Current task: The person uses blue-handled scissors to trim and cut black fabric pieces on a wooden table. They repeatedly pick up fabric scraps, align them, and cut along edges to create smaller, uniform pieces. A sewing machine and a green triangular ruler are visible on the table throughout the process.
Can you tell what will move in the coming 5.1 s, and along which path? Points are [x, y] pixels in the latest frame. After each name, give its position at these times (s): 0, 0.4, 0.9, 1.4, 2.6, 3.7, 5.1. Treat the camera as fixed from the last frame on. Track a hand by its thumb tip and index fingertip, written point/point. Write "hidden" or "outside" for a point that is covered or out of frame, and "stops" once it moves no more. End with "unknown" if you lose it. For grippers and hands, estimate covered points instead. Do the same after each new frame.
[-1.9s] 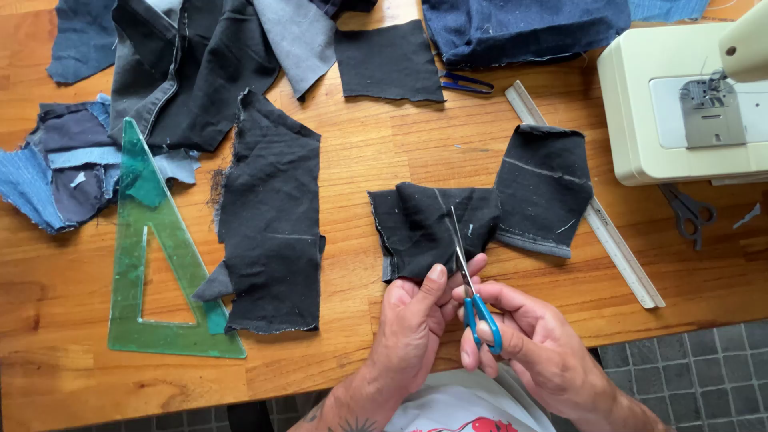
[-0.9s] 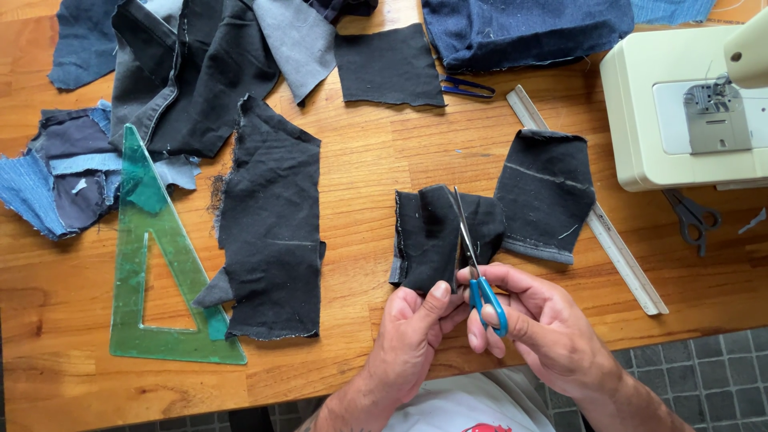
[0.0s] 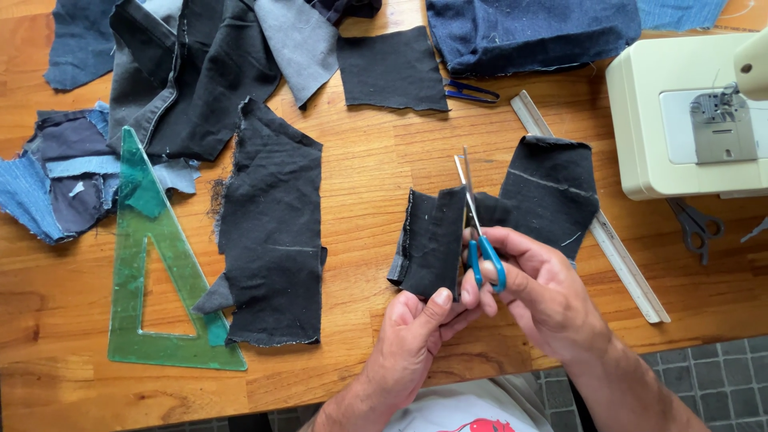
blue-handled scissors: [478, 234] [541, 212] [597, 236] [614, 245] [454, 316] [470, 331] [500, 301]
black denim scrap with chalk line: [438, 238] [431, 220] [404, 71] [386, 59] stops
black denim piece with stitched hem: [550, 196] [550, 196] [550, 196] [548, 199] [454, 215] [440, 225] [430, 216]
left hand: [449, 292]/[480, 295] [439, 254]/[445, 241] [402, 56]/[378, 63] [520, 135]/[513, 132] [457, 246]/[415, 204] [417, 261]/[445, 270] [407, 253]/[408, 267]
right hand: [487, 268]/[462, 240] [539, 256]/[525, 211] [586, 278]/[577, 232] [597, 291]/[591, 239] [468, 351]/[430, 327] [490, 373]/[452, 342] [505, 355]/[477, 297]

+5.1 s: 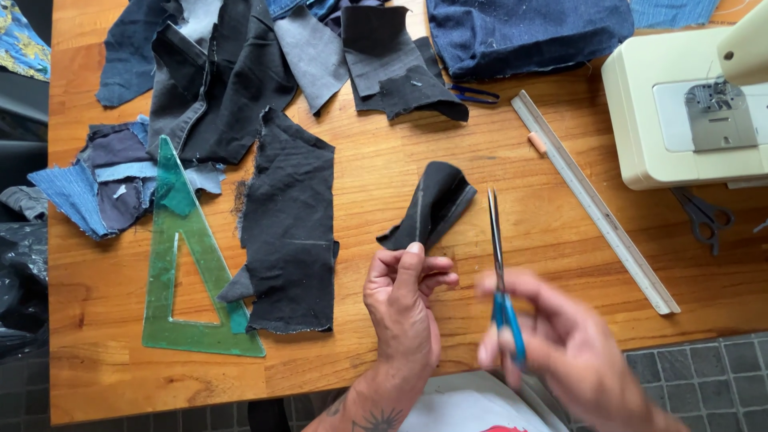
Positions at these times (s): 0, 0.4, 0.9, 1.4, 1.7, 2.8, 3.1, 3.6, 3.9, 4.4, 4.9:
blue-handled scissors: [500, 288] [450, 219] [483, 223] [476, 317] [478, 339] [457, 299] [461, 296] [464, 292] [468, 290] [470, 283] [467, 280]
black denim piece with stitched hem: [432, 209] [417, 208] [433, 211] [437, 221] [442, 221] [440, 221] [446, 224] [450, 232] stops
left hand: [413, 247]/[415, 261] [397, 246]/[392, 246] [419, 228]/[417, 222] [443, 251]/[433, 233] [426, 245]/[433, 245] [428, 254]/[440, 247] [433, 262]/[451, 253] [436, 273]/[457, 259] [442, 281]/[459, 267] [443, 286]/[448, 283] [436, 292]/[444, 280]
right hand: [505, 337]/[480, 287] [459, 251]/[435, 229] [489, 256]/[477, 224] [493, 362]/[461, 321] [499, 387]/[465, 346] [469, 335]/[444, 310] [474, 331]/[450, 311] [480, 326]/[455, 311] [484, 323]/[457, 300] [488, 321]/[460, 293] [483, 319]/[458, 286]

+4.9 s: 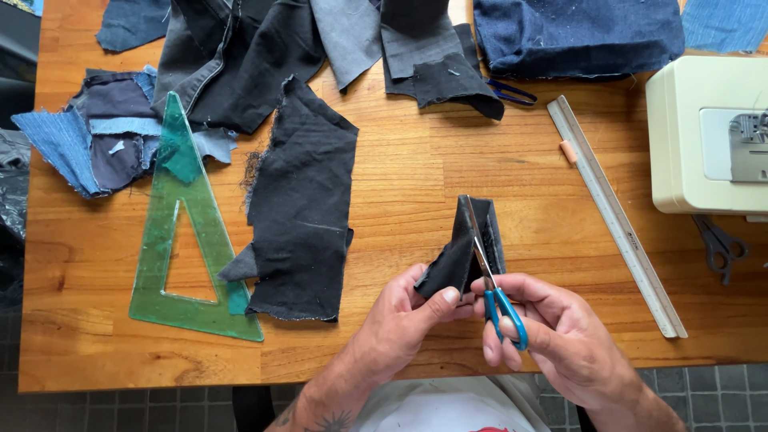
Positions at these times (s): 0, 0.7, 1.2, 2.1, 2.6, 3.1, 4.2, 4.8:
blue-handled scissors: [490, 284] [485, 262] [473, 235] [535, 225] [530, 225] [546, 225] [513, 215] [540, 198]
black denim piece with stitched hem: [478, 238] [482, 233] [476, 240] [476, 240] [476, 240] [472, 234] [452, 208] [466, 110]
small black denim offcut: [446, 264] [445, 252] [441, 242] [443, 106] hidden hidden hidden hidden
left hand: [455, 293]/[461, 281] [456, 295]/[468, 275] [452, 283]/[469, 262] [425, 123]/[424, 114] [375, 83]/[350, 53] [447, 200]/[436, 194] [445, 159]/[445, 140] [463, 57]/[448, 39]
right hand: [506, 327]/[477, 289] [493, 302]/[470, 266] [481, 271]/[455, 243] [521, 256]/[530, 219] [515, 260]/[524, 222] [526, 253]/[542, 217] [495, 255]/[502, 204] [522, 235]/[535, 199]

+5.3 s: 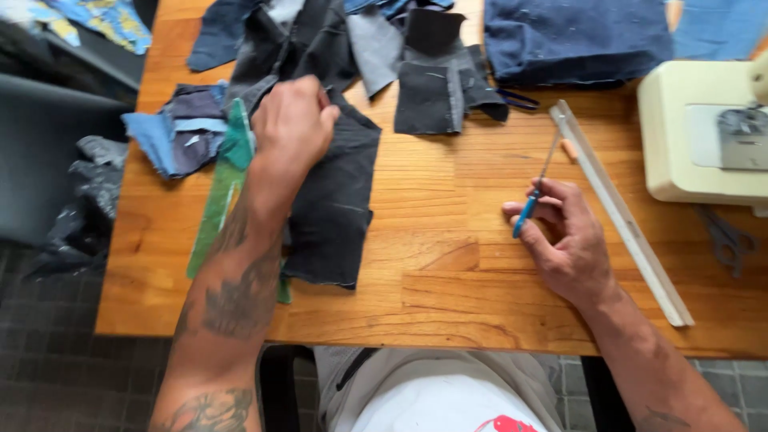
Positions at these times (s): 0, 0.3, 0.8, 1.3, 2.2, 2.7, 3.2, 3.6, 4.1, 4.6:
blue-handled scissors: [534, 193] [510, 198] [495, 211] [511, 188] [486, 282] [453, 316] [470, 316] [497, 327] [475, 327] [469, 325]
black denim piece with seamed edge: [334, 204] [334, 204] [335, 213] [424, 221] [447, 219] [448, 216] [455, 218] [449, 214] stops
left hand: [336, 108]/[324, 112] [307, 191]/[277, 187] [341, 177]/[331, 159] [423, 210]/[439, 129] [383, 234]/[355, 193] [373, 238]/[359, 238] [437, 278]/[417, 242] [438, 246]/[430, 230] [441, 270]/[420, 264] [427, 249]/[429, 249]
right hand: [517, 222]/[532, 188] [496, 233]/[509, 191] [492, 245]/[487, 202] [555, 235]/[506, 199] [494, 307]/[473, 289] [462, 346]/[438, 326] [486, 344]/[454, 324] [514, 365]/[480, 333] [489, 361]/[458, 335] [479, 362]/[455, 335]

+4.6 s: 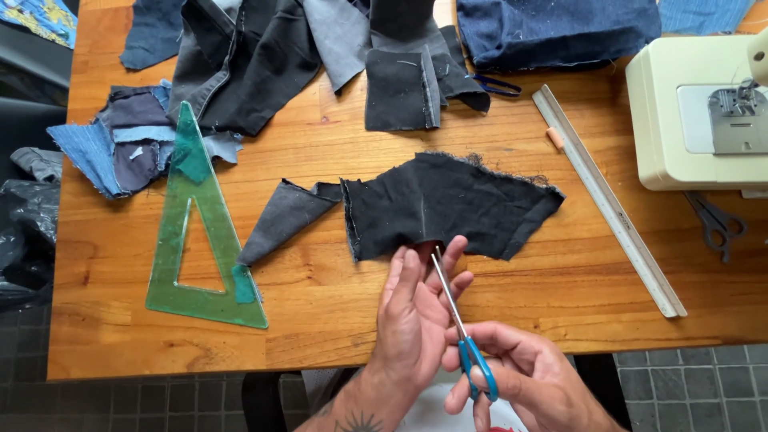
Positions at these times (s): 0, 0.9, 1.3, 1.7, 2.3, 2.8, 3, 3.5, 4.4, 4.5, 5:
blue-handled scissors: [462, 332] [441, 285] [442, 291] [447, 303] [459, 282] [464, 271] [467, 270] [470, 247] [471, 199] [483, 183] [506, 200]
black denim piece with seamed edge: [437, 209] [440, 212] [438, 212] [446, 221] [460, 228] [466, 227] [464, 226] [453, 225] [418, 236] [418, 241] [380, 266]
frayed black denim offcut: hidden hidden hidden hidden hidden hidden hidden hidden [549, 218] [566, 229] [522, 226]
left hand: [412, 253]/[413, 250] [417, 240]/[429, 269] [418, 241]/[426, 305] [422, 254]/[437, 308] [432, 266]/[466, 309] [439, 270]/[485, 293] [436, 272]/[479, 259] [438, 272]/[465, 284] [437, 274]/[460, 262] [437, 278]/[462, 257] [350, 283]/[336, 305]
right hand: [475, 373]/[447, 343] [447, 313]/[425, 310] [445, 326]/[426, 308] [447, 339]/[428, 314] [469, 311]/[438, 298] [477, 303]/[445, 284] [470, 301]/[448, 279] [472, 276]/[454, 255] [467, 225]/[458, 208] [479, 202]/[465, 190] [502, 224]/[497, 200]

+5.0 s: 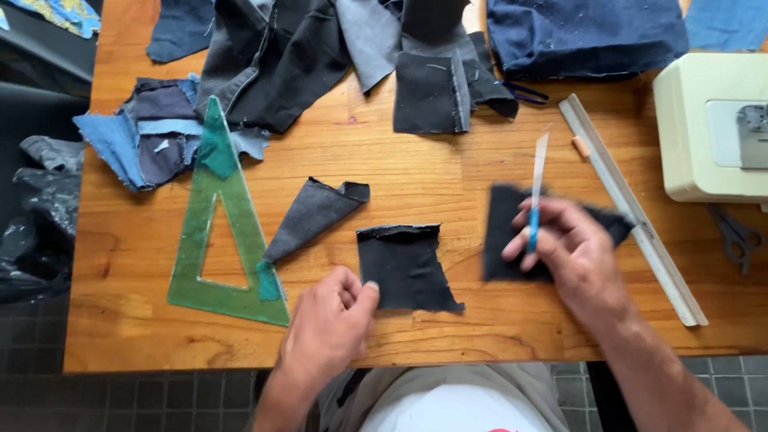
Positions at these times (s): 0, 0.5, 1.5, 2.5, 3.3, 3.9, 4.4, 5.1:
blue-handled scissors: [534, 209] [474, 259] [470, 370] [474, 370] [481, 367] [479, 349] [479, 342] [487, 320]
black denim piece with seamed edge: [406, 270] [416, 257] [402, 264] [417, 277] [427, 269] [430, 276] [434, 275] [446, 278]
frayed black denim offcut: [546, 234] [566, 210] stops
left hand: [374, 286]/[359, 307] [430, 301]/[414, 203] [425, 304]/[424, 297] [445, 320]/[456, 320] [450, 294]/[459, 278] [461, 302]/[483, 298] [464, 308]/[486, 305] [471, 317]/[493, 340]
right hand: [530, 232]/[523, 207] [473, 292]/[461, 265] [481, 404]/[454, 379] [484, 409]/[455, 385] [493, 411]/[461, 372] [484, 383]/[458, 358] [486, 377]/[456, 352] [500, 357]/[473, 333]

